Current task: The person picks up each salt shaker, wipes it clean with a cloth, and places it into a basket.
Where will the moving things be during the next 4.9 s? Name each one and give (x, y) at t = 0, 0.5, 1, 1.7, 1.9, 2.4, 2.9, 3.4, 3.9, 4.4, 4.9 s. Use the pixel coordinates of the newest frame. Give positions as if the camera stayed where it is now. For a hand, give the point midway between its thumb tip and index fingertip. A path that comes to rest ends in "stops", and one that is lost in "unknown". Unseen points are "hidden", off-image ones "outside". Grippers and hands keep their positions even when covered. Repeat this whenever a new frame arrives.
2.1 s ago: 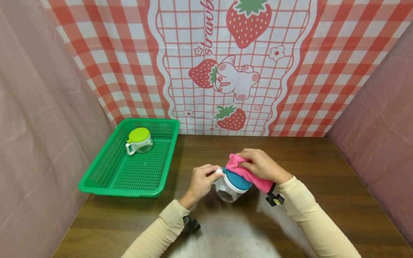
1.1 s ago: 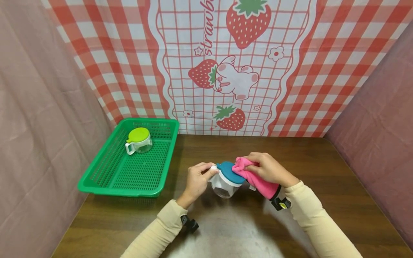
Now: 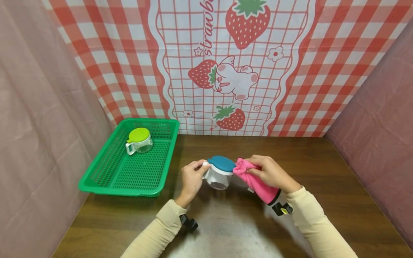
clear salt shaker with blue lid: (219, 173) (217, 169) (214, 167) (211, 166) (210, 165) (206, 160) (201, 153) (195, 147) (187, 141) (177, 136) (169, 133)
pink cleaning cloth: (257, 182) (262, 184) (269, 184) (278, 185) (279, 185) (282, 185) (285, 185) (290, 186) (293, 187) stops
left hand: (214, 162) (211, 160) (206, 157) (204, 157) (202, 155) (198, 151) (191, 144) (185, 137) (177, 131) (168, 127) (159, 125)
right hand: (247, 168) (252, 168) (259, 168) (268, 169) (270, 169) (272, 169) (275, 170) (279, 171) (282, 172) stops

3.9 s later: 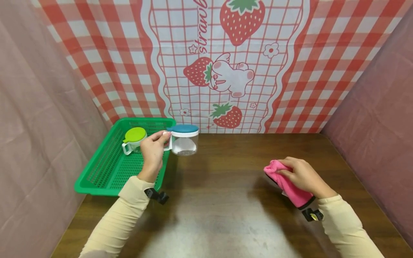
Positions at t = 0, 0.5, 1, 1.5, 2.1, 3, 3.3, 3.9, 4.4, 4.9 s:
clear salt shaker with blue lid: (184, 140) (174, 135) (165, 132) (157, 131) (150, 131) (149, 132) (149, 132) (150, 134) (152, 136) (154, 139)
left hand: (173, 130) (164, 126) (155, 124) (147, 123) (142, 124) (141, 125) (141, 126) (143, 127) (146, 128) (150, 130)
right hand: (279, 169) (280, 169) (282, 170) (281, 171) (281, 171) (274, 182) (273, 182) (275, 180) stops

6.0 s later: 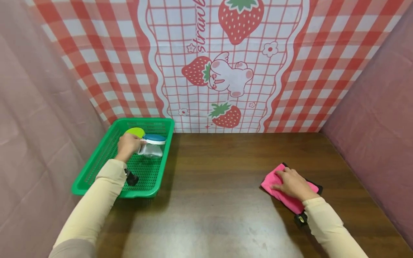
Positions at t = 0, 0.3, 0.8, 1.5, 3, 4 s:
left hand: (149, 142) (148, 147) (149, 151) (150, 151) (151, 148) unknown

